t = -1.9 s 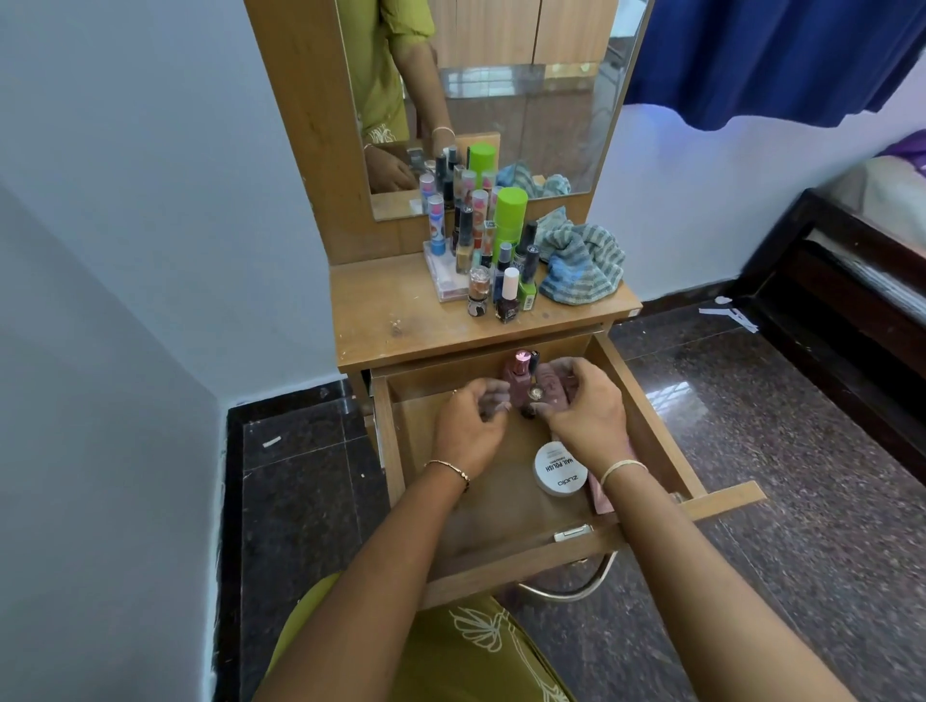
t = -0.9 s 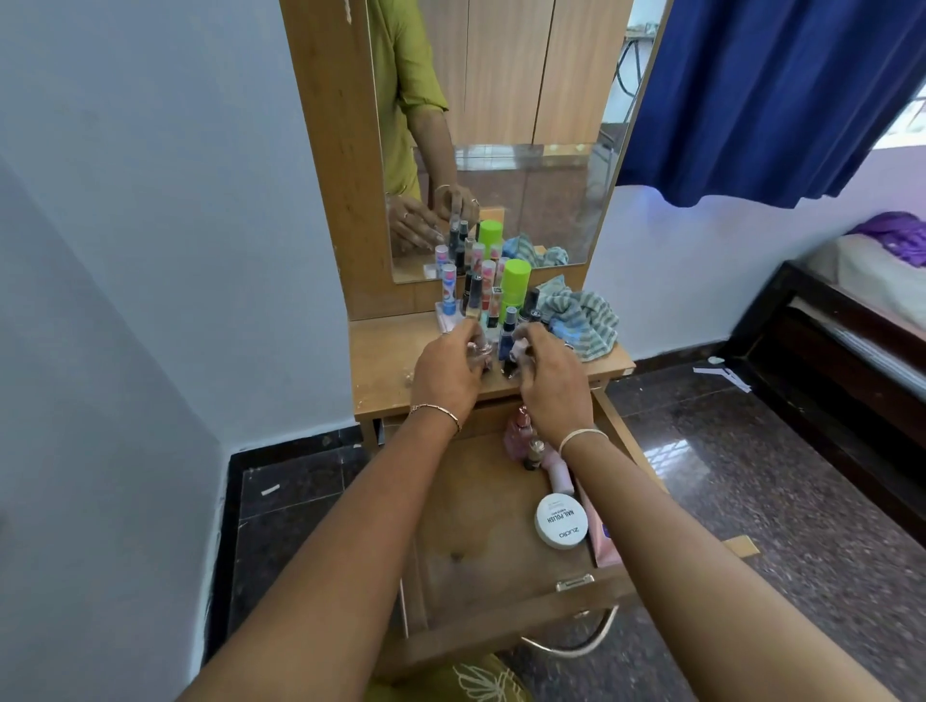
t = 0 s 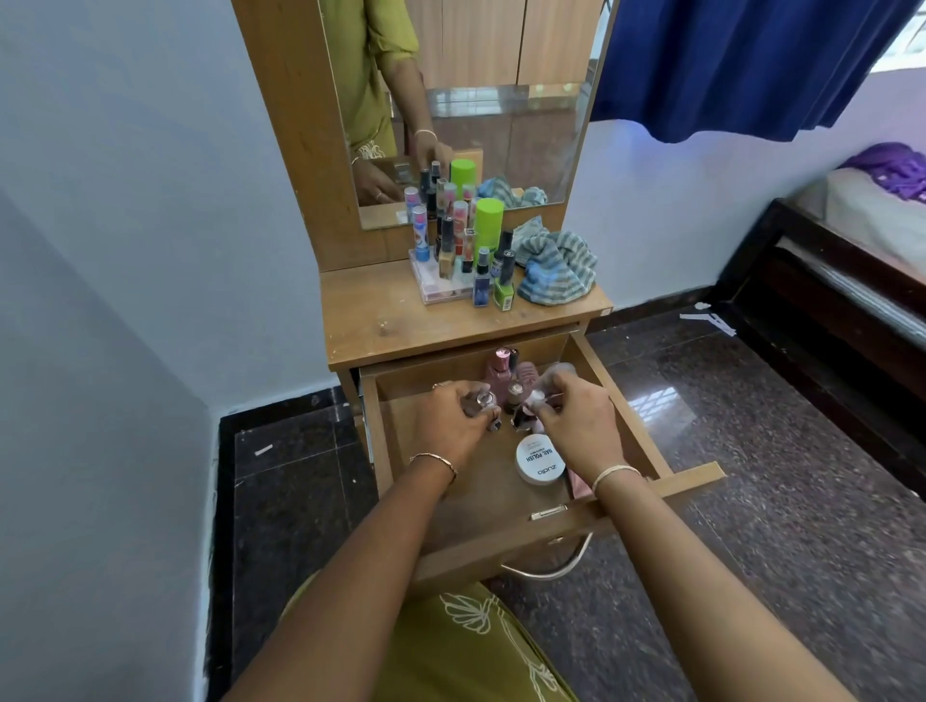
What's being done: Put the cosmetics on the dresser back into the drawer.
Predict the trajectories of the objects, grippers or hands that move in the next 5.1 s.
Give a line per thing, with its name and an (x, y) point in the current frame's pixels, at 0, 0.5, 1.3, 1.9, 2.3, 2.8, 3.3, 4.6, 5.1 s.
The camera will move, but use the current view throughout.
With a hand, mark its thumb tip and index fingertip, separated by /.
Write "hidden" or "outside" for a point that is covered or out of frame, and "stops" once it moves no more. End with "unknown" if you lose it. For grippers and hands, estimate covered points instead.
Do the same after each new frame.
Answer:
blue nail polish: (480, 284) (480, 284) (480, 284) (481, 263) (465, 280) (496, 400) (527, 481) (548, 492) (548, 492)
green nail polish with black cap: (503, 287) (503, 287) (503, 287) (497, 285) (516, 284) (552, 395) (562, 480) (570, 486) (570, 486)
left hand: (500, 413)/(491, 391) (499, 413)/(498, 396) (489, 364)/(488, 350) (485, 265)/(481, 243) (460, 271)/(458, 249) (496, 380)/(492, 359) (524, 473)/(525, 452) (510, 410)/(519, 389) (421, 263)/(430, 192)
right hand: (531, 402)/(537, 395) (541, 404)/(528, 396) (537, 370)/(527, 356) (507, 269)/(501, 247) (531, 268)/(525, 251) (572, 386)/(567, 360) (571, 471)/(563, 452) (580, 401)/(571, 392) (512, 256)/(509, 211)

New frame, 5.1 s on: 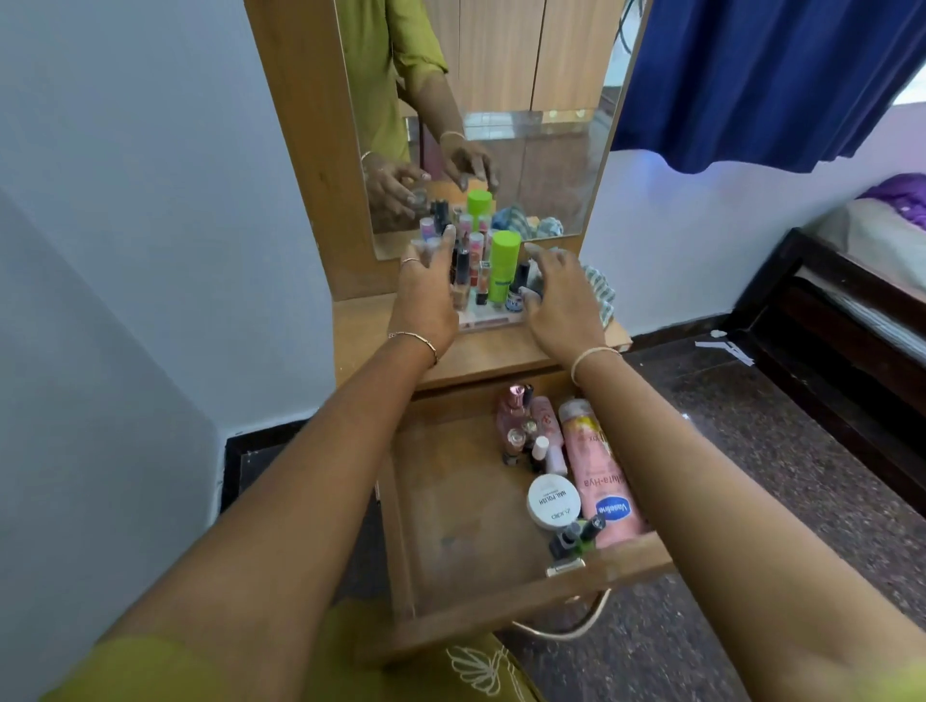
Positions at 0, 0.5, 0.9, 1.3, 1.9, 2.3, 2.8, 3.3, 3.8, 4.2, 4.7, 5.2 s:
beige nail polish with black cap: (460, 281) (458, 278) (498, 404) (491, 477) (506, 473) stops
black nail polish with white label: (517, 290) (526, 295) (544, 412) (534, 468) (527, 468) stops
small peach and black lip gloss: (482, 285) (482, 285) (482, 285) (482, 285) (482, 285) (482, 285) (482, 285) (484, 284) (482, 310) (493, 478) (509, 501) (519, 498)
lime green spray can: (503, 266) (503, 266) (503, 266) (503, 266) (503, 266) (503, 266) (503, 266) (501, 267) (528, 279) (564, 443) (542, 520) (540, 528)
left hand: (436, 298)/(447, 227) (457, 282)/(458, 264) (496, 388)/(485, 371) (494, 469)/(485, 457) (508, 469)/(507, 456) (510, 474)/(509, 456) (502, 372)/(495, 344) (481, 272)/(484, 254) (481, 301)/(477, 288) (496, 476)/(491, 457) (509, 503)/(519, 487) (519, 507)/(530, 488)
right hand: (530, 293)/(527, 247) (543, 285)/(532, 277) (572, 397)/(569, 385) (548, 460)/(537, 447) (543, 452)/(525, 441) (544, 461)/(528, 445) (537, 357)/(531, 338) (505, 264)/(494, 221) (542, 277)/(528, 239) (576, 444)/(568, 400) (549, 530)/(539, 485) (544, 538)/(538, 496)

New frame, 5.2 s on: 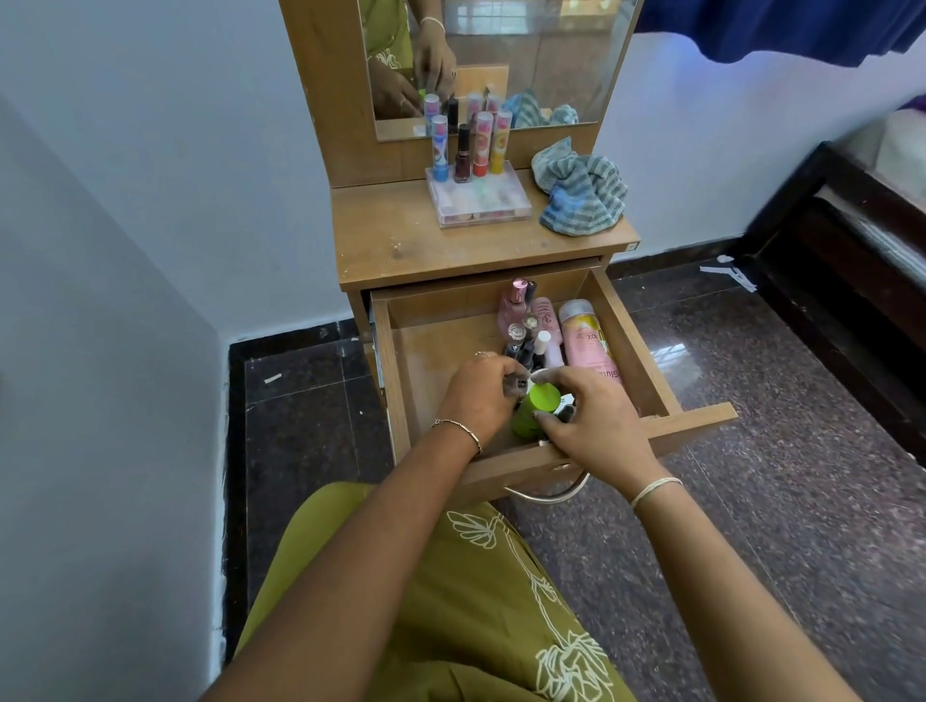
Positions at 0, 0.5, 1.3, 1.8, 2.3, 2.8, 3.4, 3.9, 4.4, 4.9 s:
blue lip balm with purple cap: (438, 148) (438, 148) (438, 148) (441, 155) (451, 187) (473, 300) stops
maroon nail polish with black cap: (462, 155) (462, 155) (462, 155) (461, 156) (482, 170) (501, 291) (490, 304) stops
left hand: (516, 391)/(528, 375) (504, 391)/(521, 370) (466, 186)/(464, 138) (427, 154)/(436, 109) (445, 170)/(438, 153) (474, 299)/(470, 280) (472, 301)/(472, 288) (463, 300)/(464, 276) (474, 189)/(458, 166) (476, 133)/(477, 112)
right hand: (538, 415)/(535, 379) (525, 420)/(535, 383) (521, 190)/(515, 174) (478, 132)/(459, 122) (502, 150)/(489, 139) (520, 275)/(513, 261) (503, 296)/(493, 285) (508, 298)/(494, 288) (526, 170)/(517, 145) (515, 126)/(509, 115)

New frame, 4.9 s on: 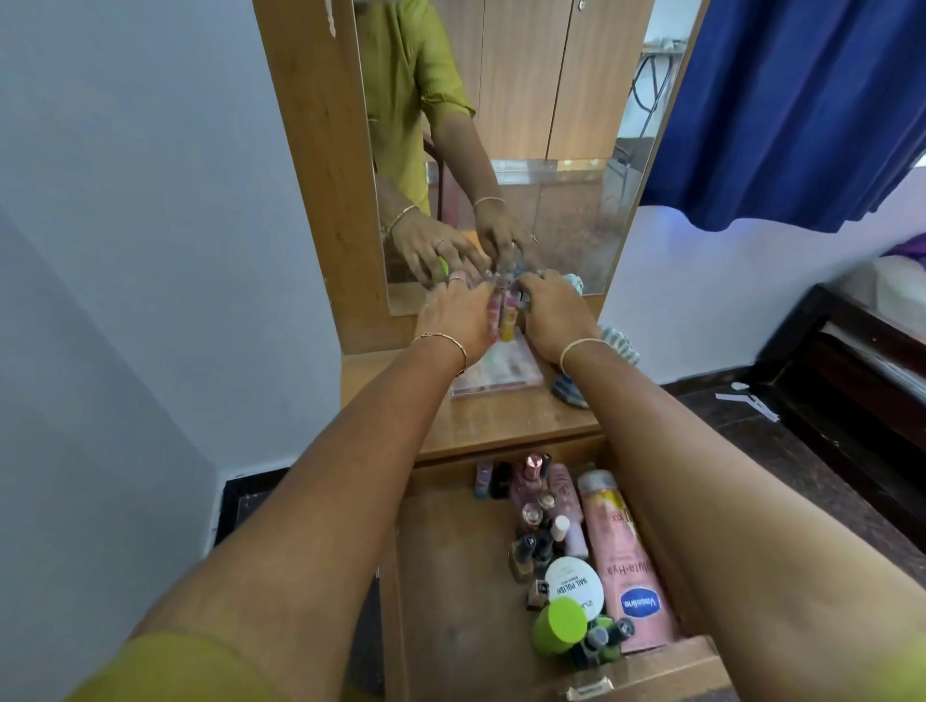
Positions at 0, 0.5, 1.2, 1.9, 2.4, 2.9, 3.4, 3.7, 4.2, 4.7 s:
red lip balm with pink cap: (495, 311) (477, 366) (487, 500) (484, 500) (480, 515) stops
yellow lip balm with pink cap: (509, 314) (526, 356) (514, 501) (514, 501) (505, 515) stops
flat translucent plastic box: (499, 366) (499, 366) (499, 366) (499, 366) (499, 366) (484, 361) (478, 398) (486, 482) (475, 584) (457, 594)
left hand: (485, 311)/(486, 290) (473, 354)/(462, 344) (490, 492)/(489, 476) (485, 495)/(488, 466) (494, 451)/(479, 463) (482, 397)/(455, 362) (454, 420)/(444, 395) (464, 524)/(452, 481) (460, 634)/(442, 605) (440, 625)/(448, 581)
right hand: (523, 304)/(517, 292) (545, 339)/(547, 331) (519, 484)/(514, 471) (510, 493)/(513, 479) (527, 452)/(531, 459) (526, 370)/(540, 369) (517, 398)/(538, 376) (543, 475)/(570, 465) (533, 579)/(533, 554) (500, 594)/(488, 566)

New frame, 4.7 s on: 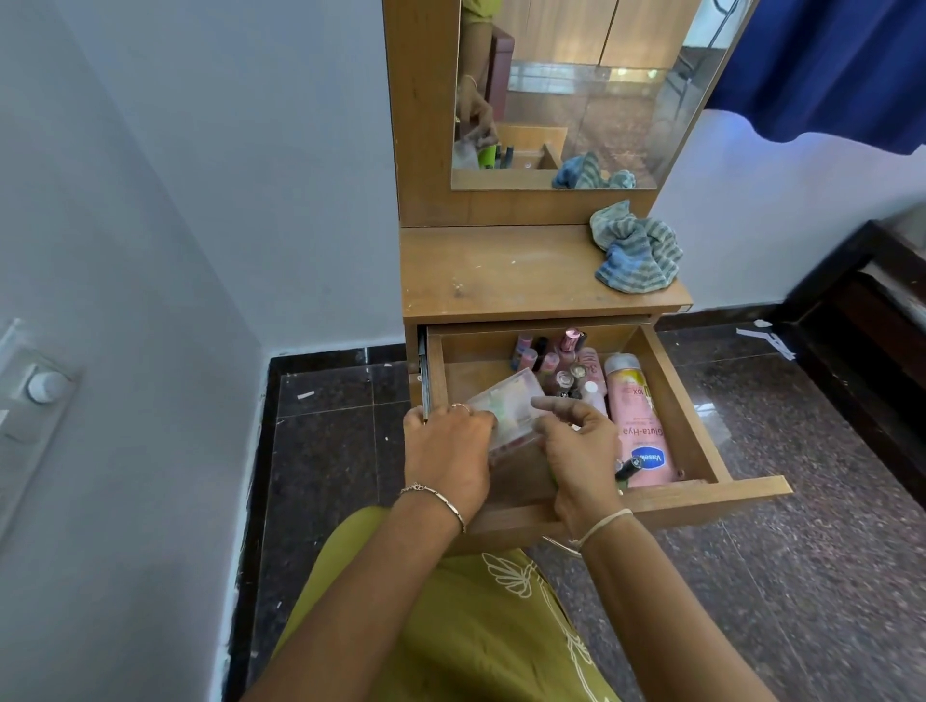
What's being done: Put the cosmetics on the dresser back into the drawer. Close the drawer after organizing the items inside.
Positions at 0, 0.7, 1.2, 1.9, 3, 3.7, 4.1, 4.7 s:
flat translucent plastic box: (506, 414) (506, 423) (519, 423) (511, 434) (495, 409) hidden hidden hidden
wooden drawer with metal handle: (569, 431) (569, 431) (569, 431) (569, 431) (565, 410) (553, 361) (547, 346) (536, 337)
left hand: (486, 445)/(493, 415) (501, 465)/(512, 401) (506, 479)/(507, 391) (506, 489)/(501, 398) (562, 505)/(548, 469) (521, 383)/(524, 313) (488, 336)/(493, 291) (470, 324)/(488, 297)
right hand: (538, 425)/(531, 402) (521, 470)/(523, 438) (522, 462)/(526, 442) (521, 447)/(521, 452) (625, 489)/(630, 482) (590, 386)/(594, 367) (571, 341)/(574, 295) (575, 321)/(574, 310)

